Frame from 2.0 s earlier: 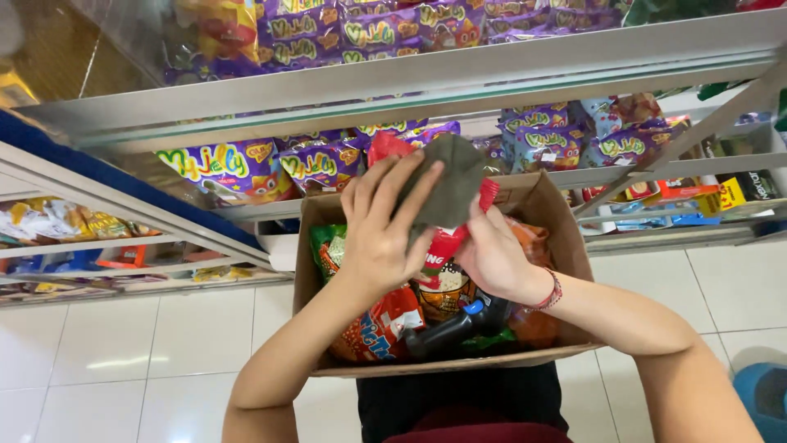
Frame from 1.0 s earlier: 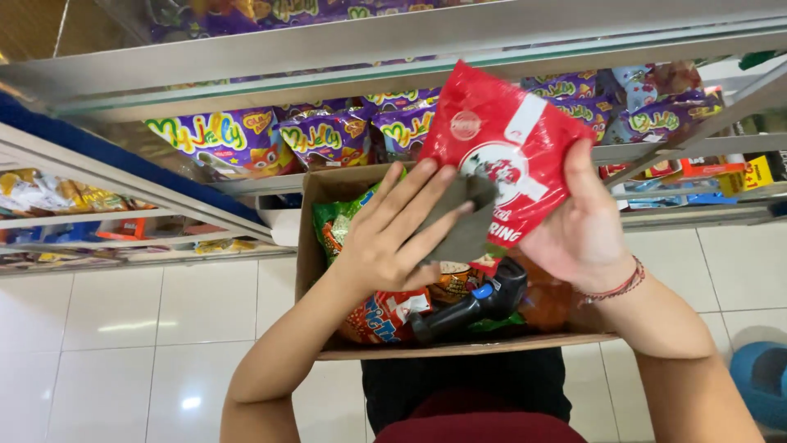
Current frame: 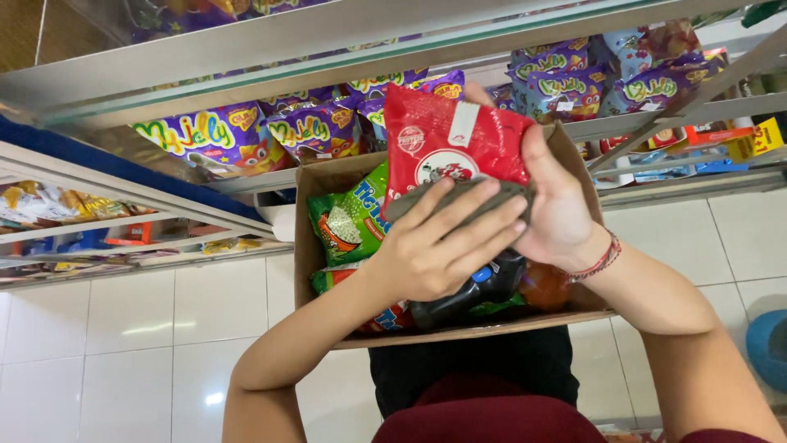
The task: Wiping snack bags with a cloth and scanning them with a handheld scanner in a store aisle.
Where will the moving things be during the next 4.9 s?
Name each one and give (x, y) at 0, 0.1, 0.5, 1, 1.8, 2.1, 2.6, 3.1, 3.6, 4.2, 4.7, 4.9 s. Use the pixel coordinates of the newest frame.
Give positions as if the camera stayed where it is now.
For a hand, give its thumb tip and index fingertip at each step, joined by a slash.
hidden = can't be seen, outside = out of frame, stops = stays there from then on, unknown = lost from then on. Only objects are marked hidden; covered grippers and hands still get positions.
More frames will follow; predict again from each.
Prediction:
red peanut snack bag: (453, 158) (465, 154) (527, 115) (509, 127) (455, 146) (472, 162) (481, 174) (665, 122) (672, 129) (563, 223) (584, 158) (596, 123)
dark olive cloth: (461, 203) (460, 215) (431, 216) (450, 216) (455, 202) (435, 246) (440, 151) (428, 188) (421, 239) hidden hidden hidden
orange plaid cloth: (545, 285) (545, 285) (545, 285) (545, 285) (545, 285) (545, 285) (545, 285) (545, 285) (539, 192) (676, 82) (530, 136) (508, 141)
left hand: (478, 236)/(511, 209) (482, 249)/(510, 225) (411, 211)/(431, 159) (423, 232)/(453, 205) (460, 235)/(490, 192) (441, 290)/(459, 245) (437, 196)/(439, 134) (453, 230)/(451, 192) (493, 189)/(489, 191) (548, 212)/(548, 108) (550, 243)/(575, 182) (521, 255)/(509, 173)
right hand: (539, 123)/(470, 98) (562, 112)/(491, 80) (657, 94)/(580, 52) (551, 113)/(496, 100) (523, 140)/(458, 155) (553, 136)/(474, 122) (527, 131)/(446, 120) (768, 126)/(698, 82) (763, 137)/(692, 92) (505, 249)/(482, 214) (596, 213)/(561, 163) (676, 163)/(594, 101)

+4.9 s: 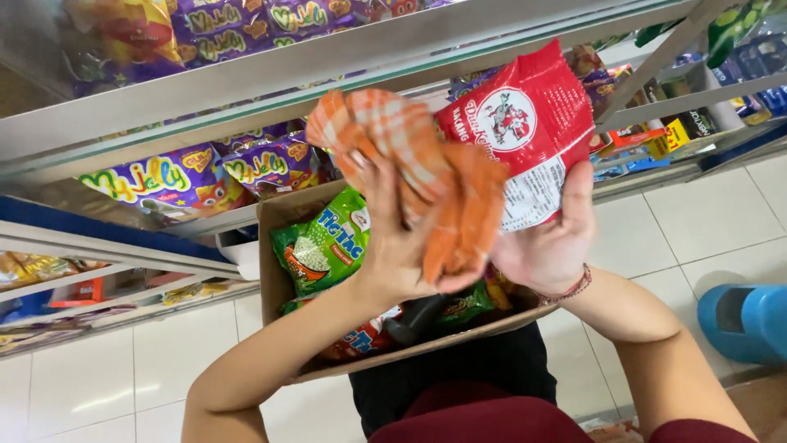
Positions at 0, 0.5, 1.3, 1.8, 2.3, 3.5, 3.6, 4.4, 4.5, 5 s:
red peanut snack bag: (523, 138) (478, 136) (502, 134) (518, 132) (543, 137) (542, 134) (542, 132) (550, 125) (547, 124) (544, 130)
orange plaid cloth: (418, 172) (344, 204) (409, 165) (439, 177) (381, 225) (412, 212) stops
black handheld barcode scanner: (421, 314) (421, 314) (421, 314) (421, 314) (421, 314) (421, 314) (444, 269) (521, 291) (523, 298) (505, 301)
left hand: (479, 266)/(451, 192) (393, 182)/(364, 126) (458, 218)/(477, 163) (467, 238)/(479, 189) (400, 277)/(406, 228) (442, 251)/(429, 259) (444, 281)/(421, 288) (469, 384)/(502, 324) (469, 393)/(505, 327) (464, 399)/(488, 352)
right hand: (593, 165)/(518, 118) (522, 153)/(493, 172) (503, 184)/(440, 172) (528, 144)/(460, 139) (636, 122)/(564, 92) (552, 160)/(534, 136) (557, 157)/(537, 136) (566, 147)/(538, 129) (563, 147)/(535, 130) (558, 152)/(530, 133)

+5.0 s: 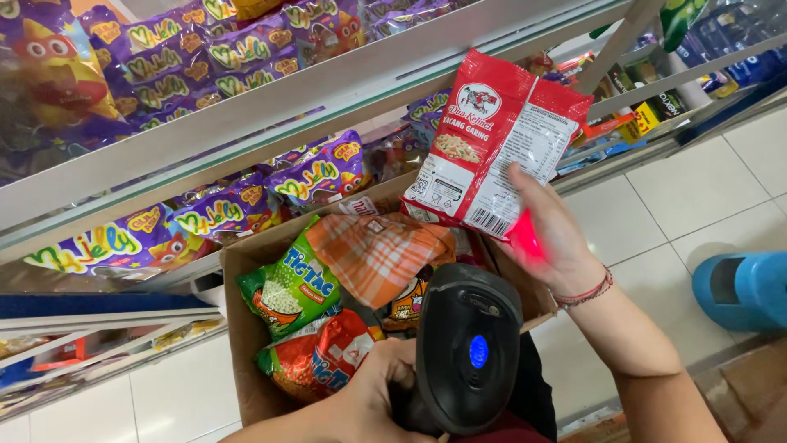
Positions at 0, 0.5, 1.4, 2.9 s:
red peanut snack bag: (498, 145) (533, 123) (483, 135) (492, 120)
black handheld barcode scanner: (465, 348) (358, 237) (356, 207) (432, 306)
left hand: outside/(468, 389) (421, 300)/(410, 255) (432, 239)/(420, 233) (430, 332)/(420, 299)
right hand: (515, 167)/(487, 148) (544, 163)/(504, 130) (507, 152)/(464, 124) (519, 124)/(480, 109)

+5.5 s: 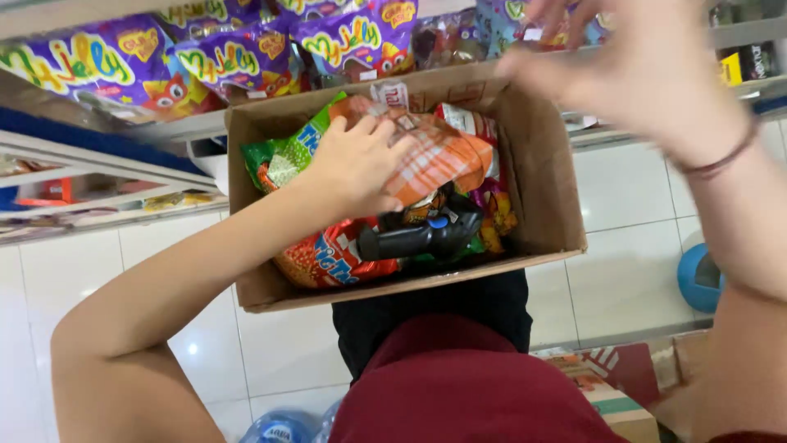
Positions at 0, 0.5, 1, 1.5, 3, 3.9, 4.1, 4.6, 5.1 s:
dark olive cloth: hidden (405, 192) (413, 192) (298, 123) (429, 116) (417, 76) (434, 96) (465, 145) (418, 188)
orange plaid cloth: (424, 154) (418, 141) (485, 139) (606, 173) stops
green TicTac snack bag: (293, 154) (293, 154) (293, 154) (340, 181) (501, 153) (475, 182) (477, 202) (469, 84) (685, 65)
left hand: (395, 207)/(412, 142) (349, 155)/(345, 101) (399, 198)/(405, 172) (258, 117)/(264, 72) (445, 175)/(451, 92) (473, 144)/(453, 47) (463, 158)/(479, 88) (493, 192)/(518, 134) (407, 187)/(424, 139)

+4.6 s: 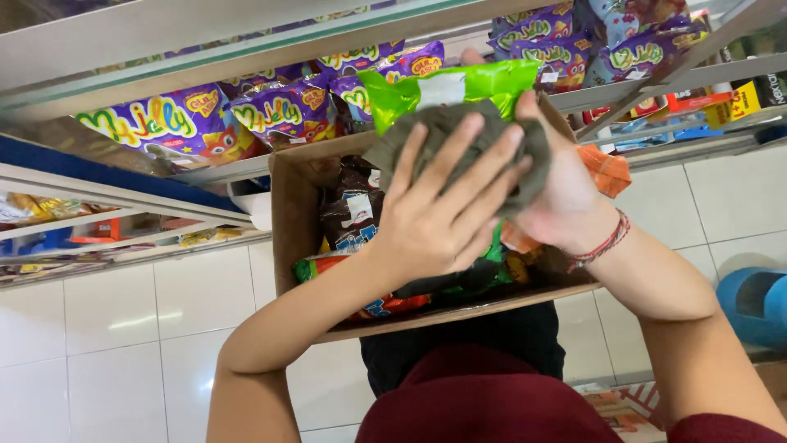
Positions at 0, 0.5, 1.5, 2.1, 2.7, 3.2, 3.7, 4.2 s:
dark olive cloth: (461, 160) (421, 202) (447, 146) (462, 145) (444, 251) (458, 114) (375, 218) (341, 226)
orange plaid cloth: (596, 175) (596, 175) (596, 175) (596, 175) (596, 175) (596, 175) (596, 175) (535, 199)
green TicTac snack bag: (453, 105) (575, 91) (531, 148) (538, 168) (506, 137) (511, 157) (655, 112) (700, 126)
left hand: (489, 200)/(505, 148) (414, 199)/(426, 159) (500, 228)/(495, 145) (501, 197)/(503, 123) (439, 275)/(465, 265) (476, 186)/(457, 113) (384, 240)/(385, 197) (514, 209)/(527, 153)
right hand: (528, 96)/(465, 73) (723, 38)/(644, 13) (499, 183)/(487, 133) (550, 151)/(482, 126) (620, 128)/(548, 64) (591, 112)/(513, 88) outside/(731, 33) outside/(784, 115)

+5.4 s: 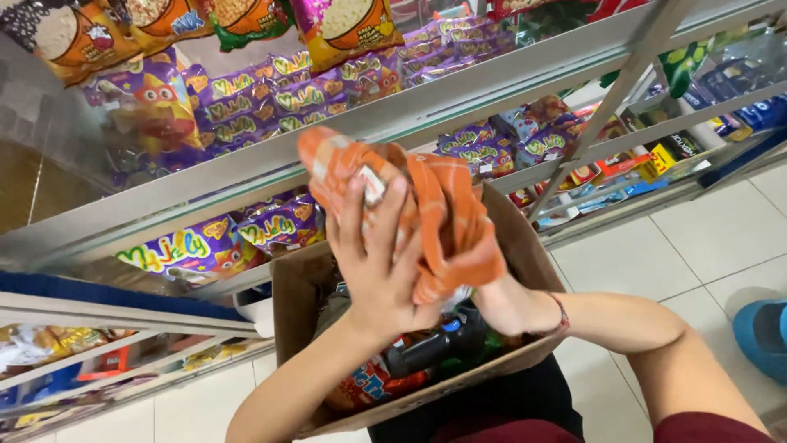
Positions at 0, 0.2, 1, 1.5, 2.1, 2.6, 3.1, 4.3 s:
orange plaid cloth: (412, 215) (415, 248) (311, 196) (322, 272) (366, 225) (379, 206) (395, 258) (317, 258)
green TicTac snack bag: (459, 295) (413, 193) (486, 161) (427, 153) (419, 309) (432, 287) (512, 185) (412, 223)
left hand: (452, 286)/(439, 228) (455, 318)/(448, 271) (352, 241)/(357, 194) (365, 296)/(344, 253) (416, 274)/(395, 213) (420, 251)/(391, 191) (417, 295)/(426, 267) (376, 184)/(391, 183)
right hand: (457, 289)/(431, 262) (453, 273)/(425, 248) (602, 168)/(529, 118) (507, 168)/(425, 163) (435, 274)/(412, 219) (428, 241)/(422, 188) (586, 179)/(543, 136) (431, 261)/(413, 217)

